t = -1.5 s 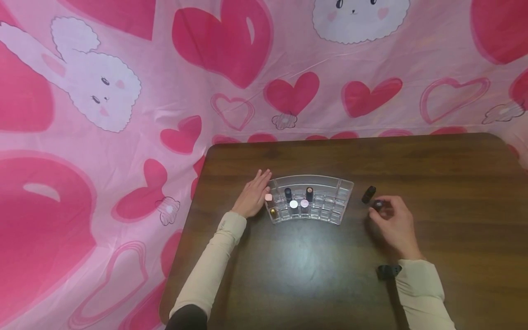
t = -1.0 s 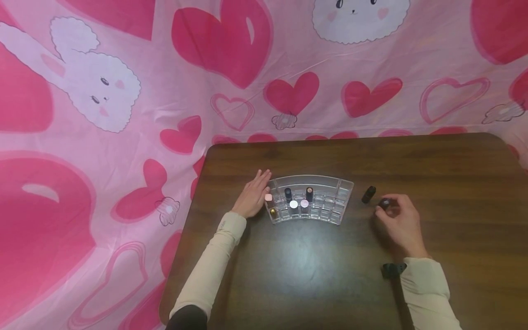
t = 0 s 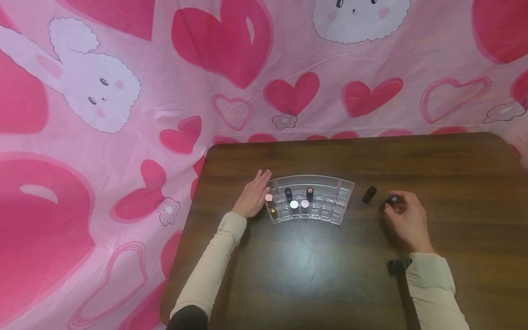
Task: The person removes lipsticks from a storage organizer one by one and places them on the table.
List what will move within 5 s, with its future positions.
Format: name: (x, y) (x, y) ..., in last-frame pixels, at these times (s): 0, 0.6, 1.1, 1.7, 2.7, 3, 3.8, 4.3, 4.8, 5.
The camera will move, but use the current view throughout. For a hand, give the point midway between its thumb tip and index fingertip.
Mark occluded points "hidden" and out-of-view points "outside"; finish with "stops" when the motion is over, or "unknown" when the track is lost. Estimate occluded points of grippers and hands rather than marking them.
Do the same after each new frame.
right hand: (394, 200) (394, 199) (395, 197) (396, 197) (396, 196) (398, 192) (402, 184) (373, 189) (347, 194) (340, 196)

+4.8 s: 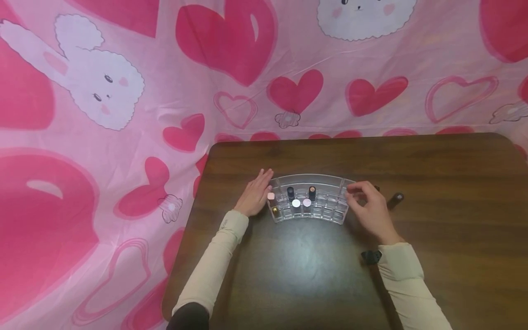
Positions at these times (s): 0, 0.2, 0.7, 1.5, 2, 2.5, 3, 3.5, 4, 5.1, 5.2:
right hand: (350, 193) (343, 195) (331, 196) (317, 195) (314, 192) stops

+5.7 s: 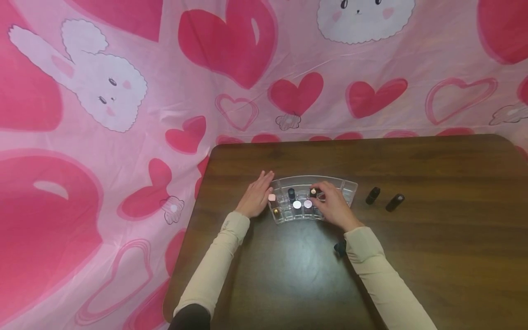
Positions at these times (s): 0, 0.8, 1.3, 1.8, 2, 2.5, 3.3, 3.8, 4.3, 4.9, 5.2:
black lipstick with orange end label: (314, 192) (315, 191) (316, 190) (316, 189) (317, 189) (319, 191) (320, 192) (323, 191) (326, 191) (333, 190) (338, 190)
right hand: (311, 195) (313, 194) (314, 193) (314, 192) (314, 192) (316, 193) (318, 194) (320, 194) (324, 193) (331, 192) (336, 191)

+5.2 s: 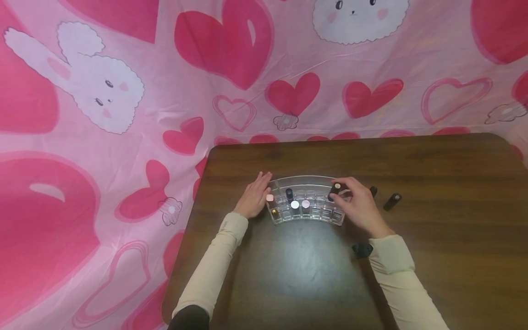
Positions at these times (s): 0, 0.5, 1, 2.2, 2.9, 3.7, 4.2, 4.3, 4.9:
black lipstick with orange end label: (335, 190) (344, 190) (356, 191) (391, 191) (418, 194) (431, 203) (426, 206) (425, 207) (424, 210)
right hand: (334, 191) (343, 190) (355, 191) (390, 190) (419, 192) (435, 201) (430, 205) (429, 206) (427, 208)

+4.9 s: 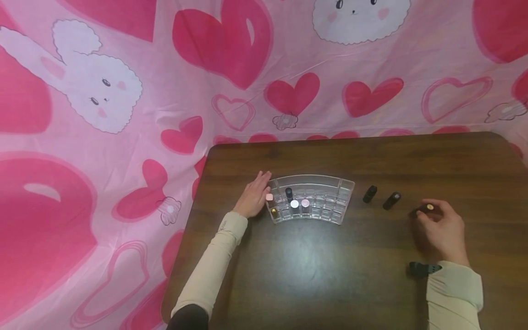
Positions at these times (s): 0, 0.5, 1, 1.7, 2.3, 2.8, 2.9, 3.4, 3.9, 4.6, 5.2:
right hand: (426, 208) (425, 209) (423, 208) (425, 208) (431, 203) (439, 192) (437, 191) (418, 189) (377, 195) (336, 204) (317, 208)

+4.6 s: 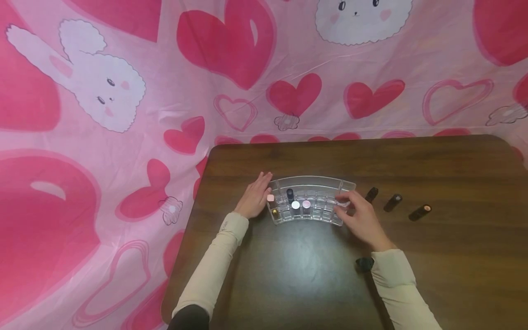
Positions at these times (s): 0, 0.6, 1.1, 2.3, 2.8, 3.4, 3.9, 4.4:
right hand: (337, 205) (318, 209) (311, 208) (304, 207) stops

